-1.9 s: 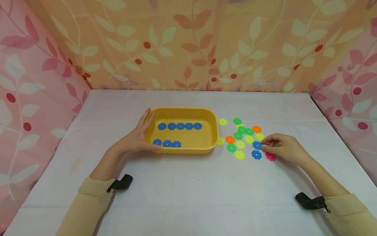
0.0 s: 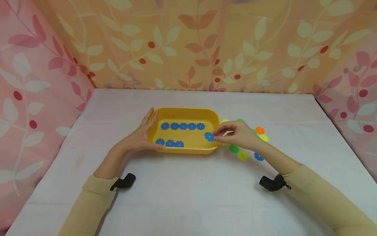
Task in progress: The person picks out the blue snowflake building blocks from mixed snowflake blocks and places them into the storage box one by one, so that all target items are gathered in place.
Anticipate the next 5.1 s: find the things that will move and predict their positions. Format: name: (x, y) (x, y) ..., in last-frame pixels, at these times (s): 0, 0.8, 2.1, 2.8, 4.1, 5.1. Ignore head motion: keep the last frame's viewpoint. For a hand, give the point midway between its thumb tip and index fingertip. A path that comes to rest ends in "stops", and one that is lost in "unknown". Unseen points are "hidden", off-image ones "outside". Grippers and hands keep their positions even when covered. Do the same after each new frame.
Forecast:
blue snowflake block: (209, 136) (190, 143) stops
right hand: (215, 138) (193, 143) (194, 144) (192, 145) (253, 148) (255, 155)

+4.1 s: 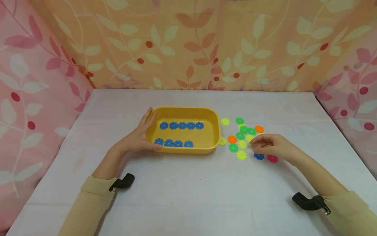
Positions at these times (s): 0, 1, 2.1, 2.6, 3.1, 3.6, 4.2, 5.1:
blue snowflake block: (259, 155) (252, 152) (250, 151) (250, 152) (249, 152) (248, 152) (248, 152) (220, 137)
right hand: (252, 148) (254, 154) (255, 154) (255, 154) (254, 153) (253, 154) (253, 154) (225, 138)

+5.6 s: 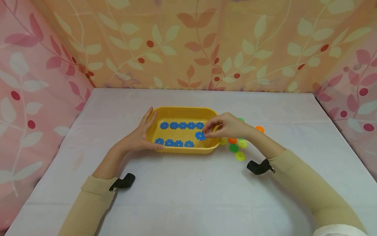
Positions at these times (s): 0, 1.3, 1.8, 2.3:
blue snowflake block: (200, 136) (200, 144) stops

